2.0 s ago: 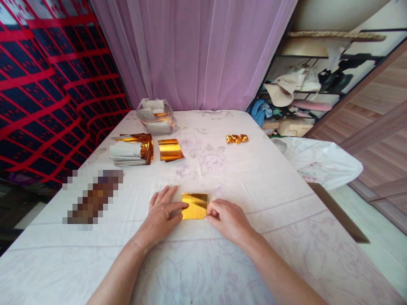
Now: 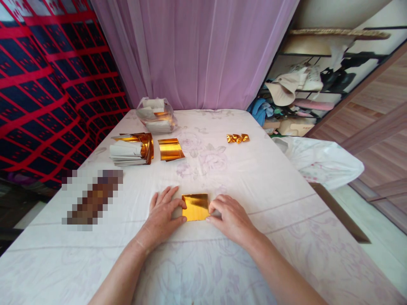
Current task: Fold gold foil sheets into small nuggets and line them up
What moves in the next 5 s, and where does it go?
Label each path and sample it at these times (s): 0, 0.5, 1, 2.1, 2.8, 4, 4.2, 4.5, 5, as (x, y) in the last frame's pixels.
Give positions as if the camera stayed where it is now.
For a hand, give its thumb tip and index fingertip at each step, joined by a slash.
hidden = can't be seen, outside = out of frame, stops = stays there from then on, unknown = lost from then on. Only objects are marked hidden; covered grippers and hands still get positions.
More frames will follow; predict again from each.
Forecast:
left hand: (180, 217)/(184, 210) (186, 222)/(190, 217) (188, 219)/(190, 218) (187, 213)/(187, 215) (186, 210)/(187, 211) (184, 210)/(184, 210) (184, 209)/(185, 210) (192, 218)/(198, 213) (200, 233)/(206, 215)
right hand: (210, 218)/(211, 215) (209, 217)/(206, 215) (207, 221)/(206, 214) (209, 212)/(209, 214) (207, 205)/(211, 211) stops

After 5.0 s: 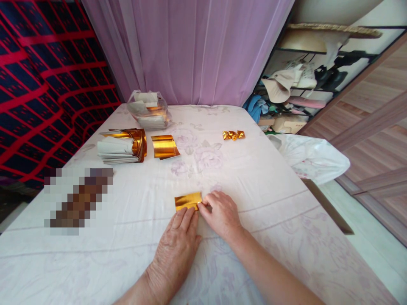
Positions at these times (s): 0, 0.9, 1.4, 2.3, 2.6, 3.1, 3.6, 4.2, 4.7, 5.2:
right hand: (202, 202)/(205, 208) (202, 203)/(205, 207) (202, 202)/(205, 205) (204, 204)/(200, 205) (204, 205)/(200, 206) (202, 206)/(199, 207) (200, 206)/(201, 206) (205, 208)/(201, 207) (207, 202)/(203, 205) (202, 207)/(197, 207)

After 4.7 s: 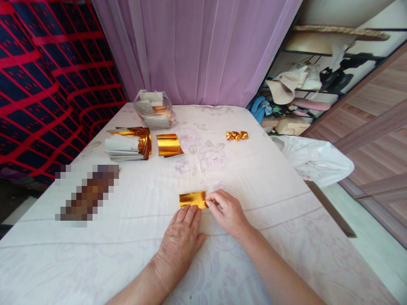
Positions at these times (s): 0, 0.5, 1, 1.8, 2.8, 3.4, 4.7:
left hand: (203, 231)/(200, 212) (204, 231)/(202, 209) (202, 232)/(200, 210) (196, 232)/(192, 213) (188, 231)/(184, 213) stops
right hand: (210, 200)/(206, 202) (205, 205)/(200, 205) (205, 204)/(199, 204) (205, 203)/(199, 205) (205, 203)/(200, 204) (197, 216)/(189, 214) (192, 219)/(187, 206)

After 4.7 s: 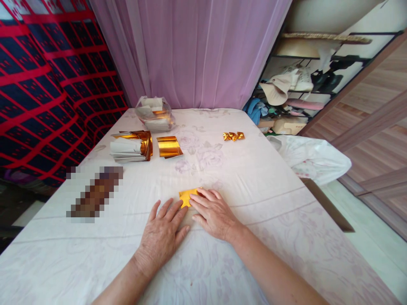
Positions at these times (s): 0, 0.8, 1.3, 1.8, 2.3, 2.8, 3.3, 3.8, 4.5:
gold foil sheet: (188, 197) (190, 198) (192, 197) (191, 197) (192, 198) (193, 199) (194, 199) (201, 205) (203, 205)
left hand: (188, 224)/(187, 209) (188, 224)/(187, 208) (188, 224)/(187, 208) (187, 224)/(187, 208) (186, 223)/(187, 208) (183, 221)/(184, 211) (181, 208)/(180, 195) (183, 209)/(182, 204) (199, 224)/(199, 207)
right hand: (192, 215)/(187, 202) (191, 211)/(187, 201) (208, 200)/(206, 200) (200, 209)/(196, 207) (205, 200)/(201, 192) (205, 201)/(203, 195) (210, 200)/(207, 200) (212, 199)/(208, 197) (215, 200)/(212, 199)

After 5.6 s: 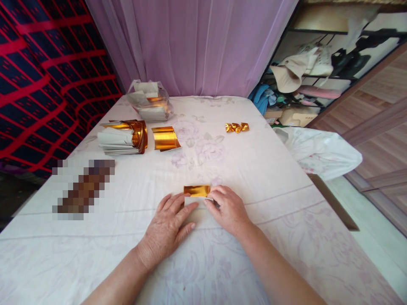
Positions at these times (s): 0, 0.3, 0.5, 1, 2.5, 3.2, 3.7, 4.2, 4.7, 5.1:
left hand: (193, 223)/(198, 205) (199, 233)/(202, 209) (202, 237)/(203, 210) stops

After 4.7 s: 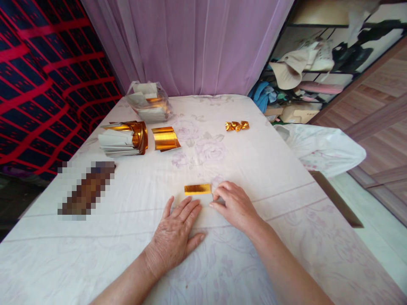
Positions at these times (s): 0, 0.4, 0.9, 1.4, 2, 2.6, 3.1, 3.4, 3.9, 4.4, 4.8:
left hand: (203, 235)/(203, 208) (203, 234)/(202, 208) (203, 234)/(206, 207) (198, 232)/(199, 209) (186, 223)/(189, 207) (182, 216)/(189, 207) (180, 212)/(186, 208) (184, 199)/(184, 192) (190, 207)/(192, 198) stops
right hand: (213, 203)/(215, 201) (213, 198)/(211, 200) (208, 202)/(207, 203) (208, 201)/(206, 203) (208, 200)/(207, 200) (209, 199)/(207, 197) (217, 198)/(208, 197) (215, 187)/(210, 187) (215, 189)/(210, 190) (219, 193)/(212, 189) (218, 196)/(215, 197)

